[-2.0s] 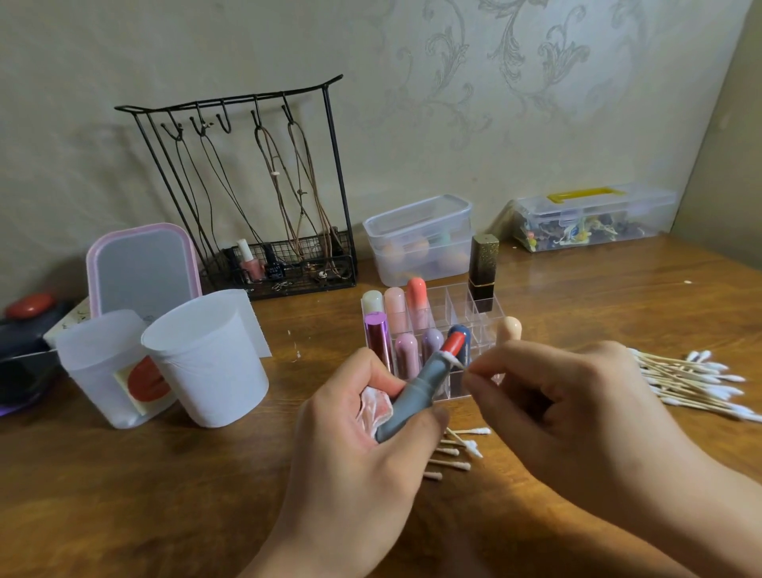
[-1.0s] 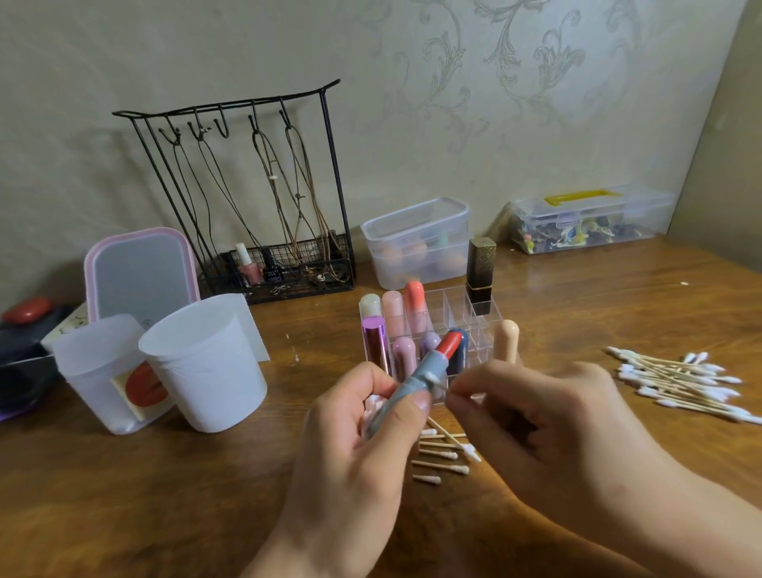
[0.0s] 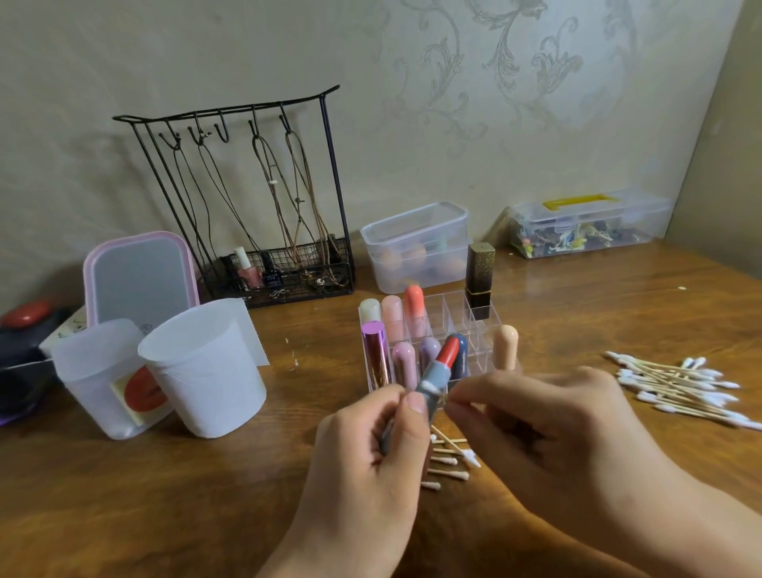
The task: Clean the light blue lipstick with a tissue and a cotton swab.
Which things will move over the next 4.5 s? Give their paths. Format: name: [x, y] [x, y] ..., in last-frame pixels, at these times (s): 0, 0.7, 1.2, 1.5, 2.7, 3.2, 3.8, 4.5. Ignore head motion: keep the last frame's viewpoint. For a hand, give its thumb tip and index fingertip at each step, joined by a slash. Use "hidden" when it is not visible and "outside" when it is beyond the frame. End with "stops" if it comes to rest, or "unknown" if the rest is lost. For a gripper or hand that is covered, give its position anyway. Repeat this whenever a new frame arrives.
light blue lipstick with red tip: [429, 385] [415, 394] [403, 397] [424, 390] [427, 392] [426, 392] [416, 402] [330, 351]
crumpled white tissue: hidden hidden [401, 454] [421, 473] [414, 464] [408, 461] [402, 459] [324, 404]
wooden cotton swab: [442, 397] [434, 378] [429, 391] [446, 370] [455, 372] [444, 391] [445, 385] [467, 372]
left hand: [428, 406]/[452, 407] [457, 421]/[457, 457] [438, 401]/[459, 400] [457, 413]/[475, 415] [432, 389]/[458, 388] [412, 378]/[447, 401] [404, 370]/[443, 434] [307, 328]/[352, 370]
right hand: [452, 407]/[449, 409] [453, 414]/[447, 405] [447, 414]/[442, 404] [464, 387]/[457, 384] [464, 398]/[467, 402] [459, 400]/[465, 416] [453, 405]/[462, 417] [476, 385]/[471, 389]

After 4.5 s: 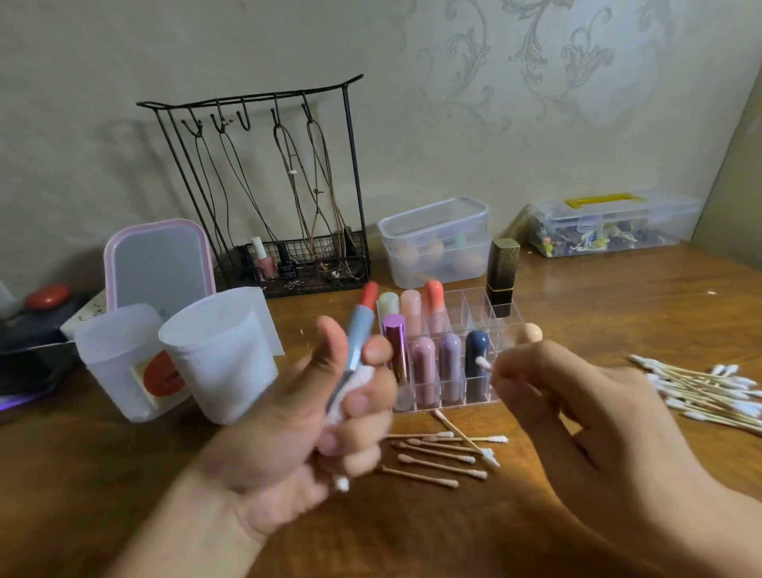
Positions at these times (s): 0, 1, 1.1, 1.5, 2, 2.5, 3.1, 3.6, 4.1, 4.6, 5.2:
light blue lipstick with red tip: [356, 342] [343, 350] [345, 346] [358, 366] [355, 363] [361, 364] [367, 366] [373, 367] [373, 367] [373, 364] [387, 371]
light blue lipstick cap: hidden [405, 402] [405, 392] [411, 424] [409, 424] [412, 421] [418, 419] [423, 421] [419, 417] [423, 410] [434, 419]
crumpled white tissue: [349, 396] [358, 386] [360, 381] [364, 403] [334, 462] [338, 466] [346, 468] [384, 397] [380, 397] [383, 392] [373, 413]
wooden cotton swab: [494, 369] [475, 400] [472, 406] [459, 404] [454, 411] [451, 438] [454, 420] [454, 430] [451, 435] [463, 441] [465, 429]
left hand: [334, 317]/[377, 363] [423, 413]/[405, 379] [419, 405]/[415, 379] [410, 404]/[408, 407] [407, 409]/[410, 415] [410, 414]/[419, 407] [419, 415]/[431, 406] [423, 415]/[432, 402] [420, 412]/[423, 396] [423, 402]/[424, 391] [431, 400]/[433, 393]
right hand: [504, 383]/[498, 387] [486, 403]/[480, 406] [479, 409]/[474, 407] [476, 407]/[471, 394] [471, 417]/[463, 411] [463, 453]/[497, 482] [463, 432]/[472, 456] [446, 448]/[478, 478] [455, 444]/[485, 475] [455, 424]/[464, 453] [448, 435]/[465, 474]

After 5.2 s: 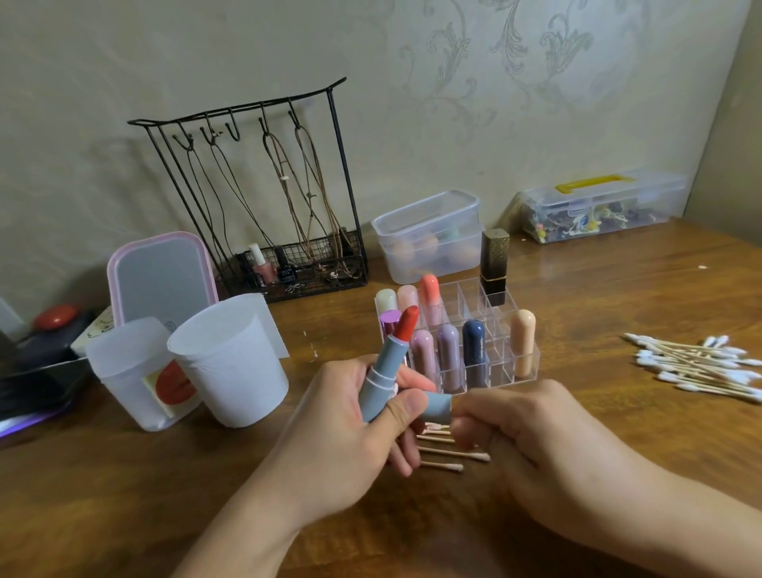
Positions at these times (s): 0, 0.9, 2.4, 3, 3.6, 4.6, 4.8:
light blue lipstick with red tip: [387, 365] [359, 350] [379, 352] [384, 359] [356, 343] [356, 348] [354, 349]
light blue lipstick cap: [433, 406] [414, 384] [434, 398] [435, 404] [411, 377] [417, 394] [414, 393]
crumpled white tissue: [375, 405] [360, 439] [392, 383] hidden hidden [354, 444] [352, 445]
wooden cotton swab: [464, 414] [463, 395] [470, 395] [466, 398] [461, 401] [474, 432] [474, 432]
left hand: [429, 389]/[432, 383] [415, 383]/[425, 370] [426, 382]/[429, 381] [424, 382]/[425, 372] [404, 366]/[407, 359] [405, 385]/[417, 374] [402, 384]/[414, 375]
right hand: [449, 421]/[465, 456] [463, 396]/[477, 433] [459, 412]/[497, 450] [448, 417]/[476, 456] [464, 402]/[490, 444] [614, 360]/[623, 352] [616, 357]/[629, 355]

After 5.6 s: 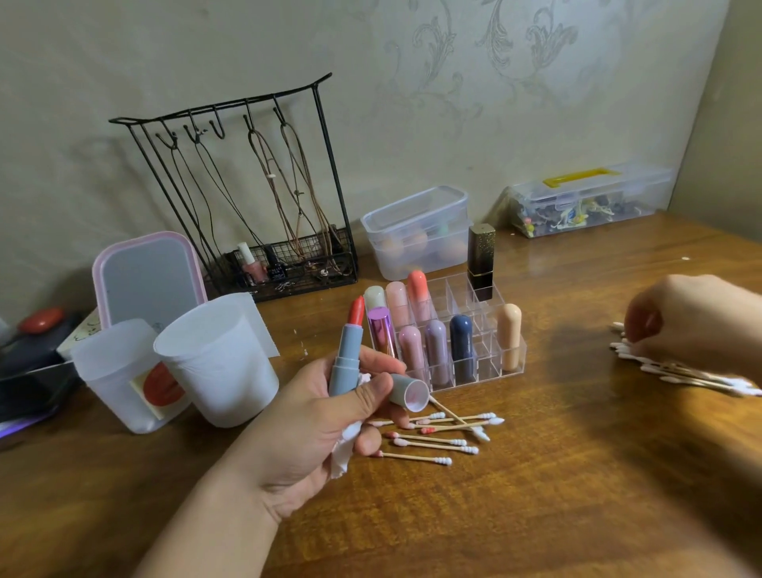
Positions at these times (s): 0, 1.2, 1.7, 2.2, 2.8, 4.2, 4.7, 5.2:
light blue lipstick with red tip: [348, 352] [356, 351] [359, 350] [366, 349] [361, 347] [375, 350] [369, 349] [376, 353]
light blue lipstick cap: [407, 392] [417, 390] [415, 388] [424, 390] [417, 373] [425, 382] [422, 386] [425, 388]
crumpled white tissue: [344, 447] [356, 445] [358, 446] [363, 444] [371, 440] [379, 444] stops
left hand: [394, 385]/[407, 373] [407, 386]/[407, 364] [406, 382]/[410, 368] [417, 377]/[421, 366] [408, 368]/[422, 359] [421, 374]/[438, 373] [412, 372]/[436, 370] [414, 374]/[441, 379]
right hand: [625, 350]/[633, 345] [455, 395]/[433, 403] [465, 414]/[489, 436] [445, 407]/[477, 445] [432, 416]/[435, 380] [449, 372]/[441, 383] [450, 392]/[435, 401] [446, 389]/[434, 396]

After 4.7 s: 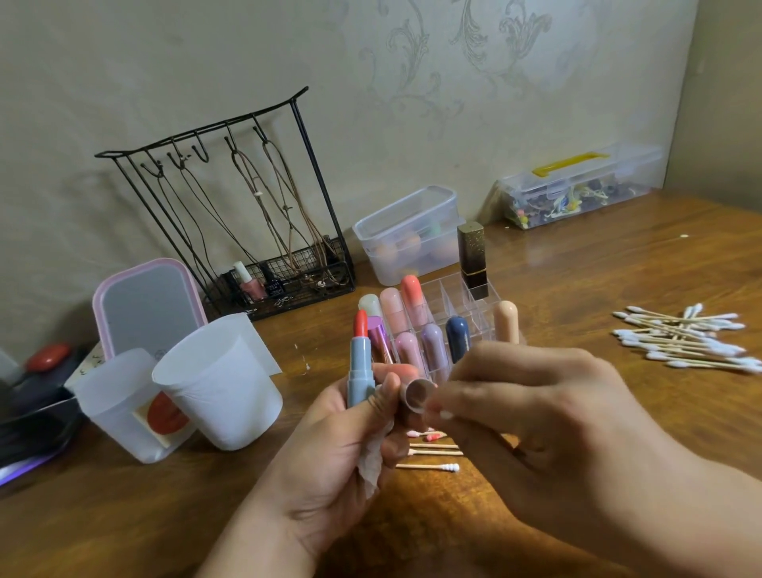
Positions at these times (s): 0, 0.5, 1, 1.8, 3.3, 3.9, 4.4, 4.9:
light blue lipstick with red tip: [361, 362] [367, 365] [368, 367] [301, 346] [311, 348] stops
light blue lipstick cap: [417, 394] [420, 397] [422, 397] [373, 370] [370, 382] stops
crumpled white tissue: [371, 459] [375, 462] [378, 461] [327, 442] [322, 443] [319, 445] [317, 446] [313, 450]
wooden cotton swab: [435, 409] [435, 408] [445, 393] [470, 418] stops
left hand: [406, 382]/[430, 377] [408, 384]/[436, 386] [410, 381]/[438, 385] [372, 370]/[366, 351] [352, 370]/[370, 316] [351, 368]/[369, 318] [348, 372]/[368, 319] [347, 375]/[367, 324]
right hand: [444, 400]/[431, 410] [440, 397]/[430, 404] [448, 385]/[441, 395] [514, 342]/[535, 353] [399, 310]/[393, 310] [395, 319]/[391, 326] [395, 317]/[388, 319] [399, 304]/[390, 311]

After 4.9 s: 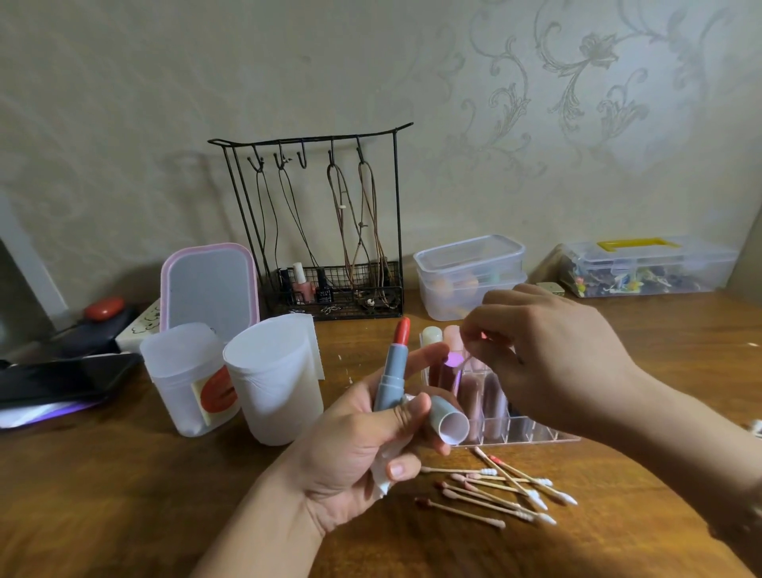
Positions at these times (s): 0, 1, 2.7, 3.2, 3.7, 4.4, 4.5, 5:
light blue lipstick with red tip: [394, 368] [388, 368] [412, 373] hidden hidden [405, 365] stops
light blue lipstick cap: [446, 421] [440, 406] [470, 415] hidden hidden [472, 410] stops
crumpled white tissue: [383, 470] [381, 464] [411, 488] hidden hidden [417, 481] stops
wooden cotton swab: [482, 337] [484, 359] [511, 406] hidden hidden [501, 412] [495, 422] [497, 411]
left hand: [431, 405]/[453, 359] [438, 397]/[455, 356] [461, 412]/[473, 402] unknown
right hand: [477, 346]/[467, 351] [494, 349]/[490, 353] [502, 395]/[500, 408] unknown

